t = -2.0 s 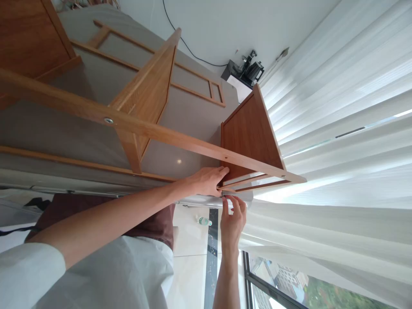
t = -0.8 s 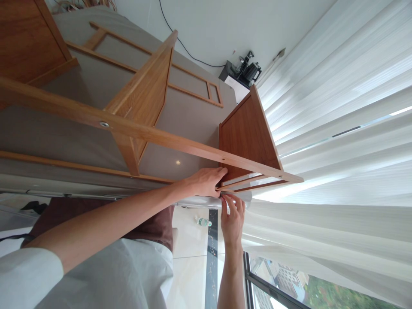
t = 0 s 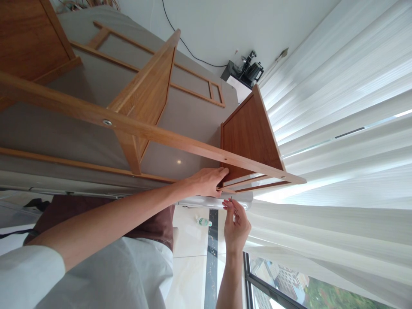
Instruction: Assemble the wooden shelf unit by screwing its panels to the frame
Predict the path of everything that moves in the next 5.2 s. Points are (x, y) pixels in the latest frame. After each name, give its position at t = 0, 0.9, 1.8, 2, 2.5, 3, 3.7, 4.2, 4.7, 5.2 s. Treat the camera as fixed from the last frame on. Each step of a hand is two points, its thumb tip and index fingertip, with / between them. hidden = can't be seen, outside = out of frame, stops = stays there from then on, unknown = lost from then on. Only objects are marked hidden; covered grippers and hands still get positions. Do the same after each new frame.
right hand: (230, 206)/(229, 201) (227, 200)/(229, 198) (225, 201)/(226, 198) (225, 202)/(224, 197) (226, 197)/(226, 198) (229, 196)/(232, 195) (232, 200)/(230, 200) (227, 203)/(226, 198) (226, 203)/(225, 196) (230, 197)/(230, 199)

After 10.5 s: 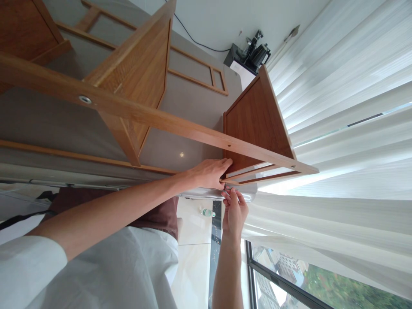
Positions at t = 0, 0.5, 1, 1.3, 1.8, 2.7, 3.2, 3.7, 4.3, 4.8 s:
right hand: (232, 188)/(233, 192) (233, 189)/(233, 191) (233, 187)/(233, 189) (233, 187)/(235, 189) (232, 193)/(232, 189) (229, 194)/(229, 188) (227, 195)/(229, 188) (227, 195)/(229, 189) (229, 193)/(230, 189) (226, 194)/(226, 189)

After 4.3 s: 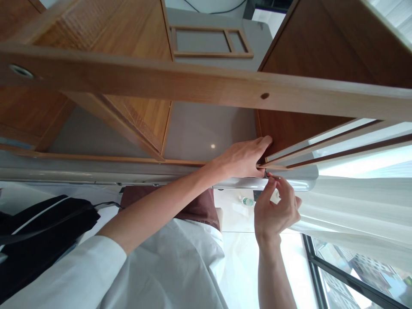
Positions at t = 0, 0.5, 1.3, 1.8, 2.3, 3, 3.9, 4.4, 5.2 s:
right hand: (273, 182)/(274, 176) (268, 183)/(267, 176) (279, 177)/(277, 177) (278, 175)/(276, 177) (280, 177)/(277, 178) (277, 179)/(276, 177) (280, 174)/(278, 176) (282, 177)/(281, 180) (277, 178)/(277, 177)

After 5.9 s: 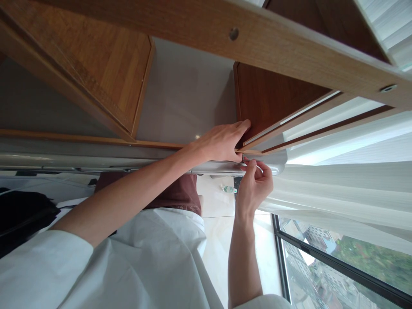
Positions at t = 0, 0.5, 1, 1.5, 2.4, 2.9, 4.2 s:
left hand: (241, 156)/(249, 135) (241, 156)/(248, 136) (252, 151)/(249, 133) (252, 150)/(249, 133) (263, 145)/(245, 137) (257, 152)/(248, 133) (249, 152)/(247, 133)
right hand: (254, 159)/(254, 163) (255, 159)/(253, 161) (255, 158)/(253, 162) (255, 157)/(252, 155) (249, 156)/(244, 156) (250, 156)/(244, 155) (252, 159)/(255, 163)

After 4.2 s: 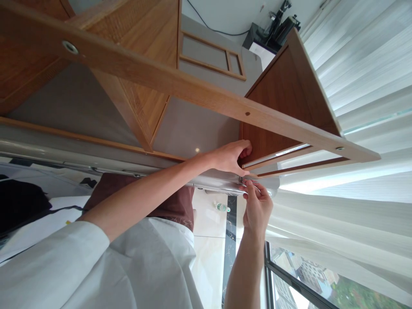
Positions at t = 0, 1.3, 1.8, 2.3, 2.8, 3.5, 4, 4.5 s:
right hand: (248, 180)/(251, 184) (244, 183)/(243, 180) (246, 179)/(246, 182) (248, 178)/(248, 182) (248, 179)/(248, 182) (246, 182)/(244, 182) (242, 183)/(242, 179) (248, 179)/(246, 182)

